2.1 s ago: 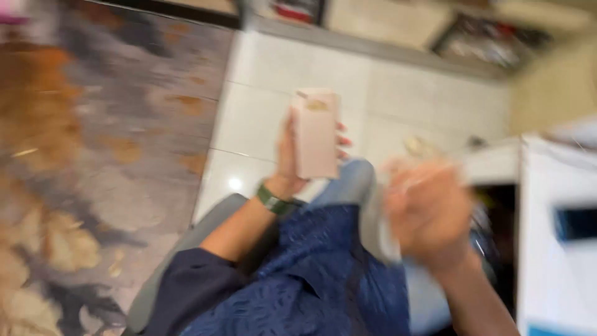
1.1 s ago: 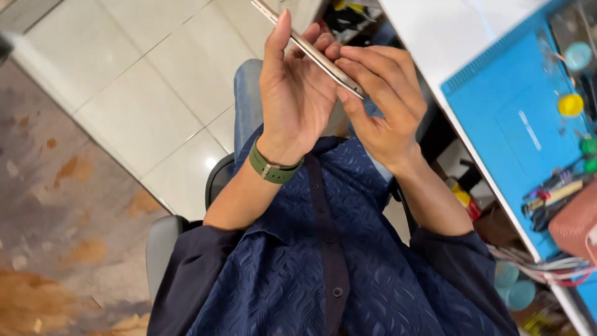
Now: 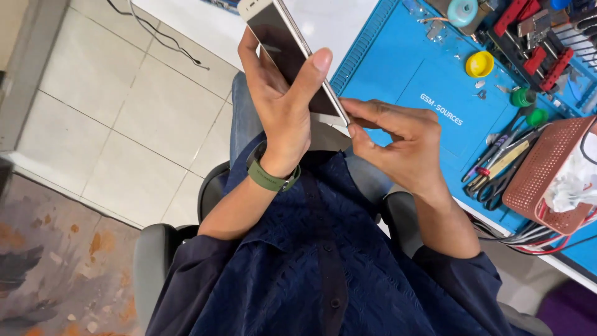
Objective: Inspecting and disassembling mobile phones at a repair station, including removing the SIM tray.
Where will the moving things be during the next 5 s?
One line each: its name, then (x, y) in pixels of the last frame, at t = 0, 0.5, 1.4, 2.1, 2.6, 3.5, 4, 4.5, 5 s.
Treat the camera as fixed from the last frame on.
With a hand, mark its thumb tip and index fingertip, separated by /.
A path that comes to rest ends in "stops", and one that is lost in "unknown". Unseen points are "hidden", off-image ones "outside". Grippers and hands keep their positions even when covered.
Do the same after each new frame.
gold smartphone: (295, 61) (305, 85) (269, 96) (211, 106) (211, 105) (338, 115) (407, 130) (404, 134) (406, 141)
left hand: (321, 58)/(273, 23) (319, 112)/(282, 29) (234, 94)/(293, 45) (165, 85)/(229, 54) (164, 87)/(233, 48) (346, 138)/(348, 102) (386, 112)/(381, 103) (378, 116)/(379, 106) (379, 127)/(383, 117)
right hand: (350, 124)/(346, 105) (340, 145)/(336, 118) (334, 164)/(324, 140) (188, 317)/(201, 270) (184, 301)/(193, 263) (360, 168)/(373, 164) unknown

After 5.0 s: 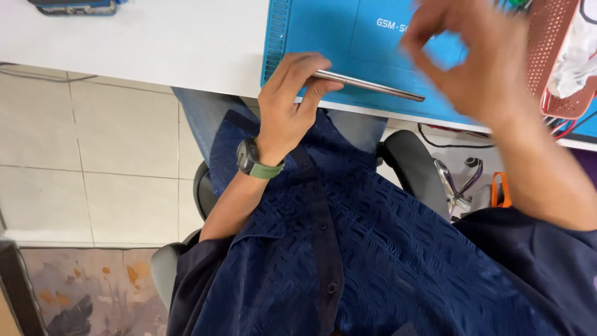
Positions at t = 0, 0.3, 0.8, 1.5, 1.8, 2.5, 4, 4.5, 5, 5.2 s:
gold smartphone: (367, 86) (364, 76) (364, 74) (351, 64) (347, 66) (280, 82) (253, 76) (238, 182) (233, 204) (181, 170)
SIM tray: hidden hidden hidden hidden hidden (310, 21) hidden (323, 5) stops
metal SIM ejector pin: hidden (347, 72) (347, 74) hidden hidden hidden hidden outside stops
left hand: (331, 79)/(330, 68) (331, 70)/(327, 62) (330, 69)/(328, 61) (328, 65)/(322, 58) (323, 66)/(323, 59) (289, 32)/(270, 36) (245, 17)/outside (217, 142)/(239, 151) (177, 155)/(237, 134) (204, 178)/(126, 164)
right hand: (384, 59)/(392, 50) (353, 68)/(359, 55) (361, 73)/(365, 54) (351, 60)/(351, 54) (347, 59)/(351, 56) (313, 17)/(314, 10) unknown

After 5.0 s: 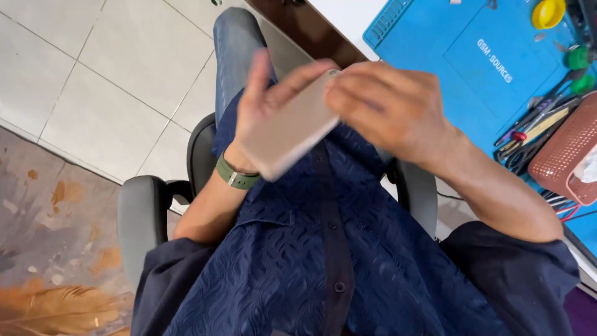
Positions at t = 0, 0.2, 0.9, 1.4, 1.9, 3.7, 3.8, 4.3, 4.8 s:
gold smartphone: (294, 124) (270, 64) (276, 65) (299, 72) (317, 112) (473, 77) (473, 76) (461, 63) (462, 62)
cream and black utility knife: (545, 126) (545, 126) (545, 126) (545, 126) hidden hidden hidden (531, 122) (543, 122)
left hand: (262, 55)/(331, 65) (287, 82)/(220, 29) (307, 55)/(243, 4) (331, 68)/(281, 11) (345, 117)/(305, 60) (452, 61)/(450, 43) (449, 60)/(452, 41) (452, 64)/(450, 41) (454, 63)/(449, 43)
right hand: (336, 99)/(333, 97) (292, 111)/(299, 100) (314, 116)/(290, 103) (326, 125)/(308, 111) (331, 159)/(323, 149) unknown

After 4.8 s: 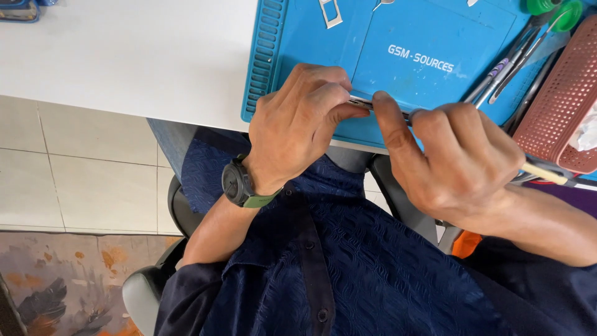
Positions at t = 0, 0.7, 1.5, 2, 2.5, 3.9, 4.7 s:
gold smartphone: (369, 105) (375, 100) (389, 98) (391, 95) (394, 104) (395, 98) (400, 95)
cream and black utility knife: hidden outside outside (595, 223) outside outside outside
left hand: (364, 100)/(341, 95) (357, 90)/(363, 95) (351, 81)/(365, 89) (395, 87)/(387, 87) (382, 86)/(384, 98) (403, 84)/(423, 101) (415, 85)/(426, 102)
right hand: (397, 109)/(376, 97) (382, 98)/(380, 97) (411, 112)/(399, 92) (423, 83)/(404, 85) (414, 90)/(402, 88) (443, 102)/(459, 117) (460, 113)/(448, 104)

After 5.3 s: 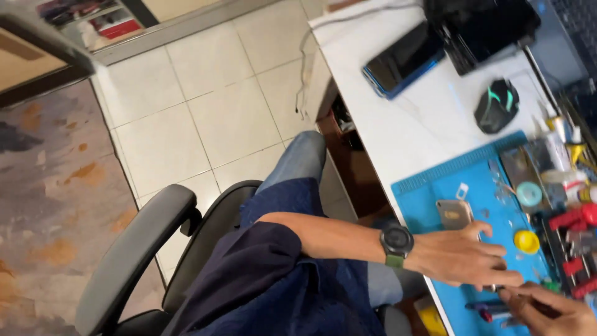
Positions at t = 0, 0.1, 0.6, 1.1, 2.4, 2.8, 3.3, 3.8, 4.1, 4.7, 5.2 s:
gold smartphone: (466, 238) (456, 224) (386, 178) (399, 203) (453, 225) (459, 232) (469, 240) (502, 245) (461, 209) (415, 174) (411, 169)
cream and black utility knife: (550, 310) (545, 306) (502, 278) (488, 294) (558, 301) (563, 304) (561, 316) (581, 321) (531, 291) (468, 221) (467, 206)
left hand: (484, 265)/(511, 280) (474, 248)/(509, 264) (412, 194)/(417, 207) (414, 211)/(411, 227) (456, 231)/(451, 226) (455, 236)/(455, 229) (477, 234)/(465, 231) (498, 240)/(501, 246) (473, 218)/(460, 206) (425, 179)/(412, 171) (422, 179)/(412, 167)
right hand: (506, 289)/(502, 291) (505, 280)/(501, 274) (464, 247)/(467, 240) (445, 252)/(440, 239) (477, 237)/(471, 235) (480, 244)/(473, 238) (494, 254)/(487, 256) (503, 256)/(504, 258) (504, 245)/(504, 241) (431, 190)/(429, 182) (427, 177)/(424, 179)

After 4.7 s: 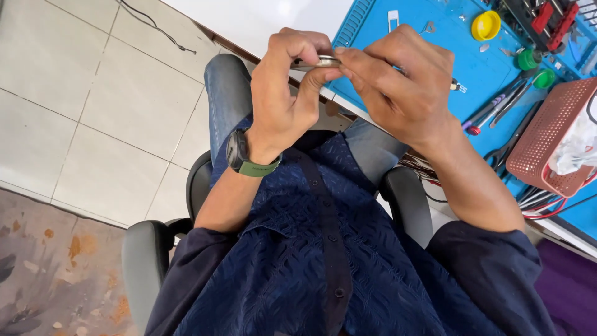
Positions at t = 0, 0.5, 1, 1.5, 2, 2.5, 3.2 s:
gold smartphone: (317, 63) (312, 56) (298, 48) (308, 50) (301, 46) (324, 54) (321, 48)
cream and black utility knife: (406, 74) (397, 56) (394, 32) (403, 50) (402, 55) (436, 49) (426, 66)
left hand: (331, 61)/(312, 61) (330, 61)/(311, 53) (302, 46)/(293, 49) (305, 44)/(293, 50) (305, 43)/(290, 50) (306, 46)/(295, 48) (322, 40)/(309, 46)
right hand: (348, 66)/(340, 57) (335, 52)/(334, 55) (313, 46)/(319, 47) (324, 42)/(328, 46) (315, 44)/(333, 55) (349, 56)/(344, 58) (341, 43)/(348, 53)

